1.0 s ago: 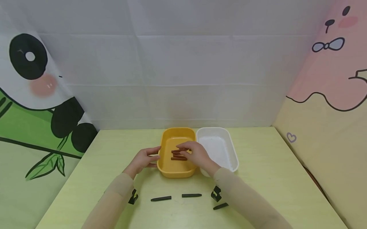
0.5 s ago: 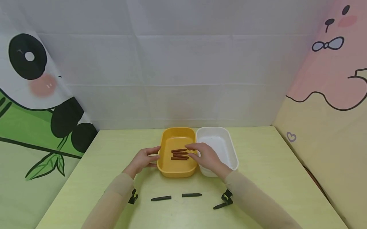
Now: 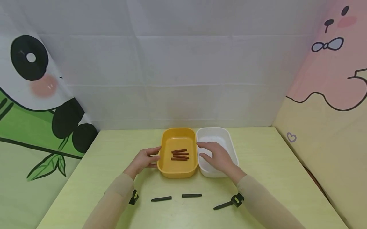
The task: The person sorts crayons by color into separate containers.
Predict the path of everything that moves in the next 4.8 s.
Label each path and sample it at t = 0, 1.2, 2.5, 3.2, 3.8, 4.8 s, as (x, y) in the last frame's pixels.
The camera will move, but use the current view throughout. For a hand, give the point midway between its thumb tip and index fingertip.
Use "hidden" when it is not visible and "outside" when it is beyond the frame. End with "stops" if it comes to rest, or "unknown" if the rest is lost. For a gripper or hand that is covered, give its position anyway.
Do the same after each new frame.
left hand: (156, 152) (155, 152) (156, 152) (153, 160) (150, 172) (160, 193)
right hand: (193, 149) (231, 141) (225, 148) stops

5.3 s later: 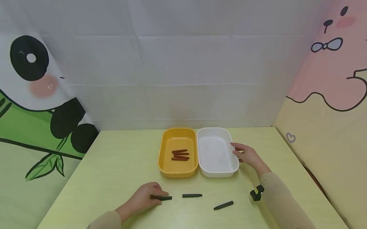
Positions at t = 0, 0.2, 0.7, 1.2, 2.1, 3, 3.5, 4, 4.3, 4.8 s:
black crayon: (162, 198) (162, 198) (166, 192) (179, 186) (210, 163) (216, 150) (216, 149) (216, 161) stops
left hand: (161, 198) (160, 198) (164, 193) (177, 186) (207, 163) (212, 150) (212, 148) (211, 152) (212, 156) (208, 163)

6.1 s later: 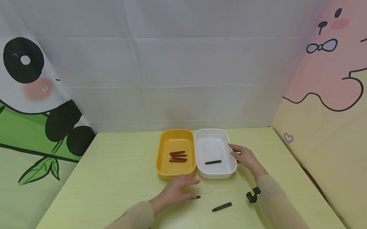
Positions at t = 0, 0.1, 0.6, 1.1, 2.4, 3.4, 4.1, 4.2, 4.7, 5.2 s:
black crayon: (194, 197) (194, 197) (194, 197) (191, 197) (203, 188) (211, 158) (216, 149) (216, 147) stops
left hand: (193, 188) (192, 191) (189, 195) (188, 196) (201, 188) (209, 159) (212, 150) (212, 148) stops

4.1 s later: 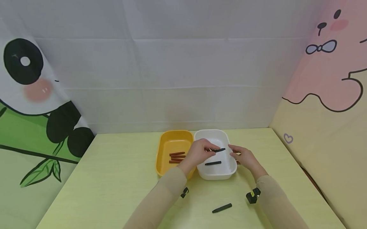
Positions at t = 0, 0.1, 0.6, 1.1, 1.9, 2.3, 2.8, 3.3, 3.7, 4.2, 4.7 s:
black crayon: (216, 150) (216, 149) (216, 146) (215, 147) (214, 149) (213, 158) stops
left hand: (212, 151) (212, 149) (212, 147) (210, 147) (209, 147) (210, 147) (212, 150) (216, 156) (218, 165) (218, 181) (219, 197)

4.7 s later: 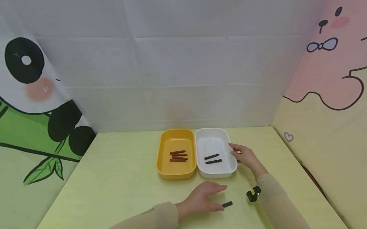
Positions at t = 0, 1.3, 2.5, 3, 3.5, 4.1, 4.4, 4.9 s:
black crayon: (225, 205) (223, 206) (224, 189) (218, 161) (220, 152) (217, 150) (217, 149) (212, 156)
left hand: (219, 196) (220, 204) (219, 188) (215, 162) (215, 153) (211, 150) (211, 149) unknown

